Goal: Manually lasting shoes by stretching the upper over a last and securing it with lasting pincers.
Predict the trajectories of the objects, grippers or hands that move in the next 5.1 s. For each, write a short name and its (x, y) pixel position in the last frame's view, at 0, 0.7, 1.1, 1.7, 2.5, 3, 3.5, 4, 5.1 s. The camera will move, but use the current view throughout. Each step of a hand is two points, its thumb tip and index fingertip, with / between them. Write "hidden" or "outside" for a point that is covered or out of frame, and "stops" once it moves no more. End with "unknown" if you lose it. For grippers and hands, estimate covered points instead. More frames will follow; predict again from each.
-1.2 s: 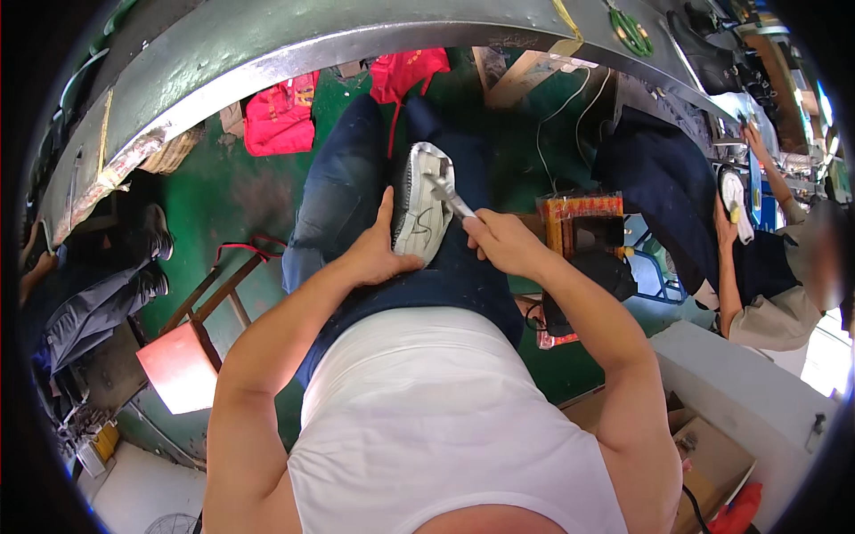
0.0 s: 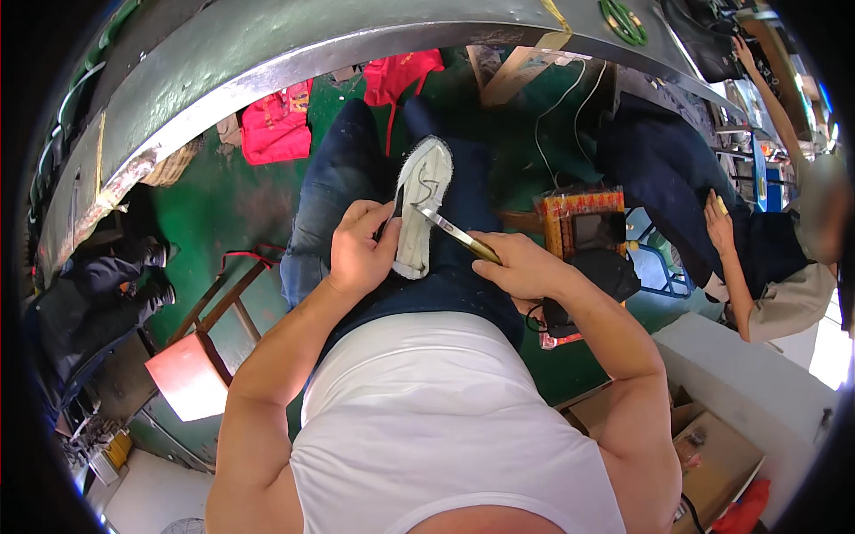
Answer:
black shoe with white insole on a last: (421, 207) (432, 209) (413, 204) (418, 201) (423, 198) (424, 198) (421, 202) (420, 205) (408, 191)
metal lasting pincers with yellowish handles: (454, 232) (456, 212) (437, 215) (442, 198) (443, 216) (459, 151) (444, 165) (441, 208) (475, 198)
left hand: (396, 222)/(392, 205) (406, 224)/(406, 217) (390, 197)/(393, 180) (410, 200)/(388, 165) (409, 203)/(412, 162) (413, 201)/(419, 165) (414, 205)/(384, 163) (419, 233)/(390, 181) (407, 173)/(401, 171)
right hand: (478, 266)/(472, 247) (485, 241)/(505, 237) (452, 237)/(462, 234) (452, 224)/(462, 220) (435, 228)/(435, 245) (462, 174)/(467, 192) (449, 174)/(462, 198) (449, 221)/(462, 221) (478, 205)/(466, 223)

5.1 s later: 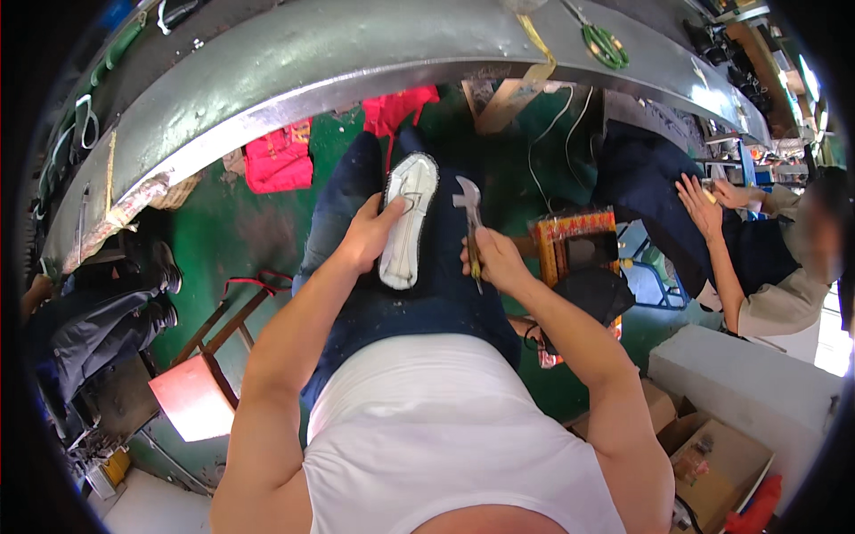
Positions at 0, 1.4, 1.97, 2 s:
black shoe with white insole on a last: (407, 219) (260, 23) outside outside
metal lasting pincers with yellowish handles: (472, 224) (448, 9) (445, 17) (441, 16)
left hand: (407, 201)/(401, 200) (279, 42)/(254, 38) outside outside
right hand: (475, 230)/(464, 248) (450, 24)/(474, 10) (451, 32)/(472, 15) (450, 32)/(470, 14)

